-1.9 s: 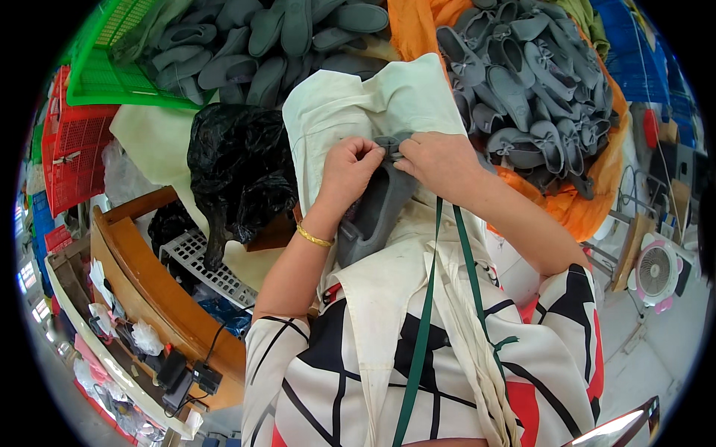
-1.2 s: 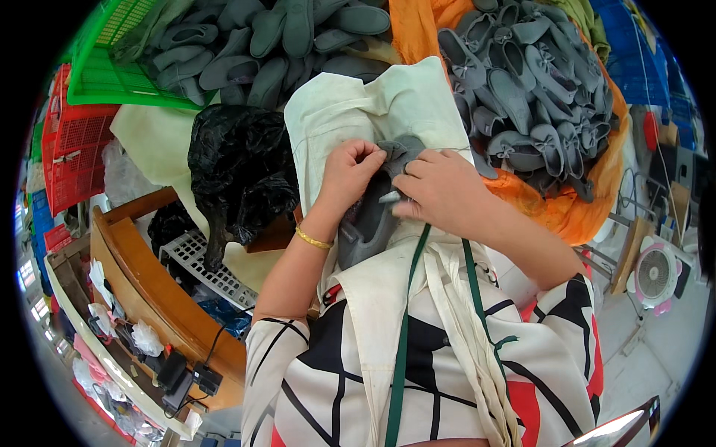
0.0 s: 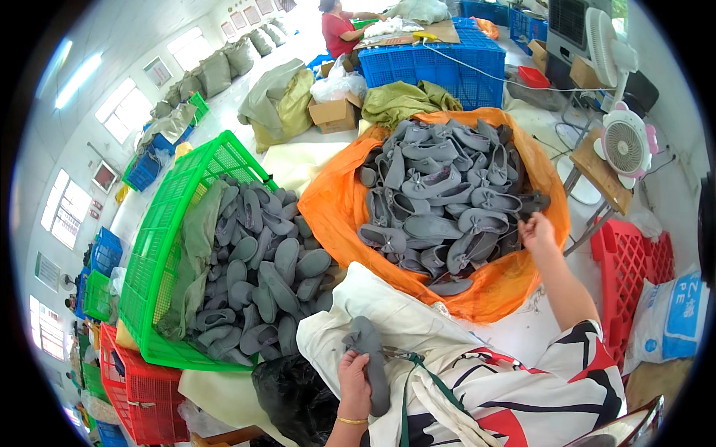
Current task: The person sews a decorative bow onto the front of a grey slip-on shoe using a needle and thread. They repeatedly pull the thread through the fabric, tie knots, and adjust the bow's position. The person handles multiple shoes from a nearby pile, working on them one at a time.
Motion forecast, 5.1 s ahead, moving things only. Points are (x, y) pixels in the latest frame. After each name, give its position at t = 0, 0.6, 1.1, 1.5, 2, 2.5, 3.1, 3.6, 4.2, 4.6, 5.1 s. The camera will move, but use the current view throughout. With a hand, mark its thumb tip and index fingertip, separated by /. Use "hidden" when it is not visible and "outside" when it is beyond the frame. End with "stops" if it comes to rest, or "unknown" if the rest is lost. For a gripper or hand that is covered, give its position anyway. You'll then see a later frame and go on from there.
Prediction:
grey slip-on shoe with bow: (370, 363) (368, 367) (375, 370) (377, 351) (349, 371) (374, 366) (369, 366) (367, 358) (363, 351) (402, 268) hidden
needle with grey thread: (522, 222) (480, 227) (357, 341) (365, 333) (375, 323) (386, 313) (377, 342) (371, 324) (392, 297) (404, 281) (418, 263)
left hand: (367, 355)/(362, 355) (375, 369)/(379, 372) (390, 362)/(386, 368) (394, 361)/(393, 367) (400, 355)/(398, 354) (396, 359)/(394, 357) (389, 355)/(388, 359) (369, 357)/(371, 351) (369, 357)/(369, 347) (348, 335)/(338, 327) (322, 349)/(317, 350)
right hand: (533, 213)/(534, 218) (486, 227)/(487, 226) (364, 352)/(361, 343) (338, 419)/(318, 402) (364, 361)/(351, 347) (391, 316)/(389, 308) (380, 342)/(383, 337) (378, 337)/(372, 323) (383, 344)/(390, 339) (443, 264)/(435, 268) (421, 262)/(418, 264)

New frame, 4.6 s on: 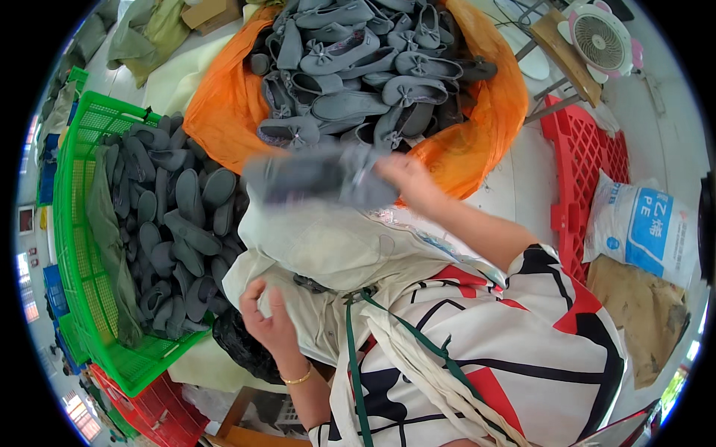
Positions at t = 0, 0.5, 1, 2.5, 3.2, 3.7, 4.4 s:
grey fabric bow: (310, 284) (310, 284) (299, 303) (317, 314) stops
needle with grey thread: (327, 197) (340, 165) (308, 261) (312, 307) (314, 314) (312, 310) (305, 323)
left hand: (277, 291)/(263, 284) (259, 303)/(254, 307) (296, 305)/(283, 301) (311, 324)/(298, 320) (316, 327)/(304, 321) (320, 325)/(310, 320) (323, 317)/(313, 312)
right hand: (377, 163)/(367, 168) (345, 163)/(341, 165) (313, 264)/(310, 262) (321, 303)/(317, 304) (322, 310)/(317, 312) (319, 312)/(313, 305) (318, 332)/(313, 334)

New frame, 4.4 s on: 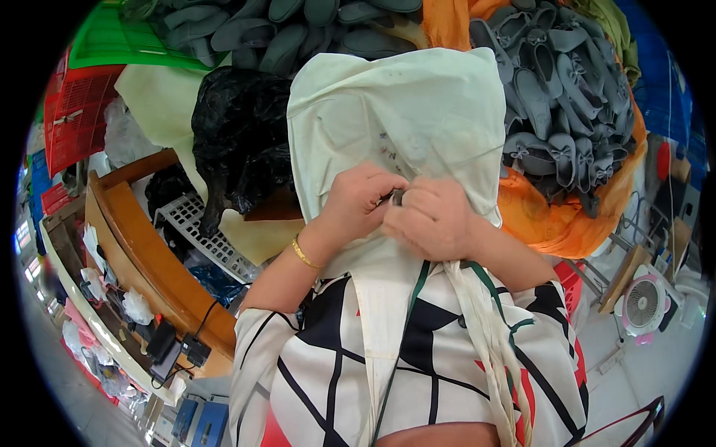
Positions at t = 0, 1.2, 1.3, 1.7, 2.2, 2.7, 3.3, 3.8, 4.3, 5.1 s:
grey slip-on shoe: hidden (372, 66) (372, 66) (372, 66) (369, 71) outside (350, 114) (347, 141) stops
grey fabric bow: (395, 197) (432, 121) (452, 97) (459, 113) (452, 119) (451, 74) (421, 86) (355, 161) stops
needle with grey thread: (401, 192) (451, 107) (468, 87) hidden hidden hidden (436, 96) (372, 159) (380, 142) (378, 144)
left hand: (396, 199)/(400, 186) (403, 101)/(406, 97) (366, 57)/(371, 59) (351, 66)/(346, 68) (372, 81)/(363, 78) (359, 62)/(356, 51) (353, 130)/(359, 116) (348, 138)/(351, 131) (355, 136)/(356, 130) (356, 136)/(358, 132)
right hand: (397, 213)/(397, 211) (453, 118)/(453, 102) (463, 105)/(466, 90) (461, 102)/(458, 79) (451, 112)/(455, 90) (463, 84)/(468, 78) (439, 100)/(435, 94) (380, 168)/(378, 160) (389, 148)/(386, 148) (390, 148)/(388, 146)

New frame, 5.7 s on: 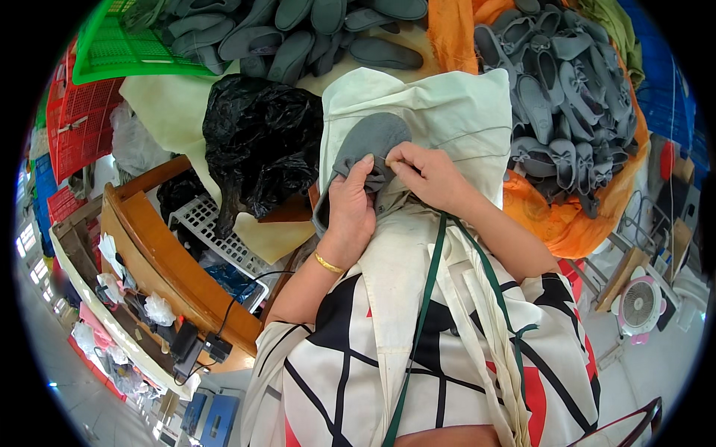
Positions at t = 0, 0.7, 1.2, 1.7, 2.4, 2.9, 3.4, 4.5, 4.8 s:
grey slip-on shoe: (361, 165) (356, 169) (354, 169) (374, 136) (408, 153) (409, 177) (409, 180) (408, 178) (407, 175)
grey fabric bow: (368, 174) (371, 178) (370, 178) (392, 160) (389, 180) (405, 202) (398, 200) (402, 199) (405, 201)
needle with grey thread: (386, 163) (380, 138) (384, 132) (657, 179) (630, 181) (628, 192) (468, 192) (409, 208) (409, 207)
left hand: (367, 158)/(368, 153) (373, 161)/(375, 156) (365, 162)/(376, 159) (408, 152)/(400, 159) (401, 196)/(393, 185) (409, 210)/(400, 197) (389, 200)/(394, 204) (390, 200)/(398, 202) (393, 203)/(398, 196)
right hand: (397, 167)/(395, 162) (387, 148)/(388, 140) (392, 138)/(394, 142) (668, 189)/(665, 191) (634, 180)/(631, 180) (623, 183)/(622, 182) (470, 194)/(465, 192) (421, 216)/(415, 209) (422, 216)/(415, 210)

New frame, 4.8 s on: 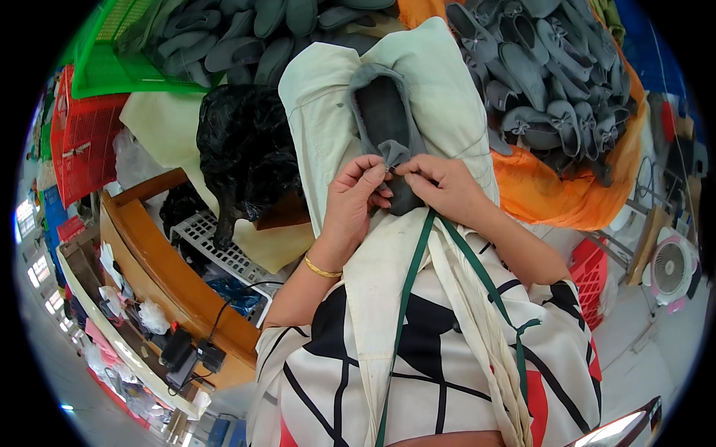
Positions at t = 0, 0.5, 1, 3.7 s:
grey fabric bow: (389, 164) (396, 167) (395, 166) (378, 192)
left hand: (376, 168)/(381, 162) (389, 173)/(391, 166) (389, 171)/(391, 167) (377, 197)/(377, 185)

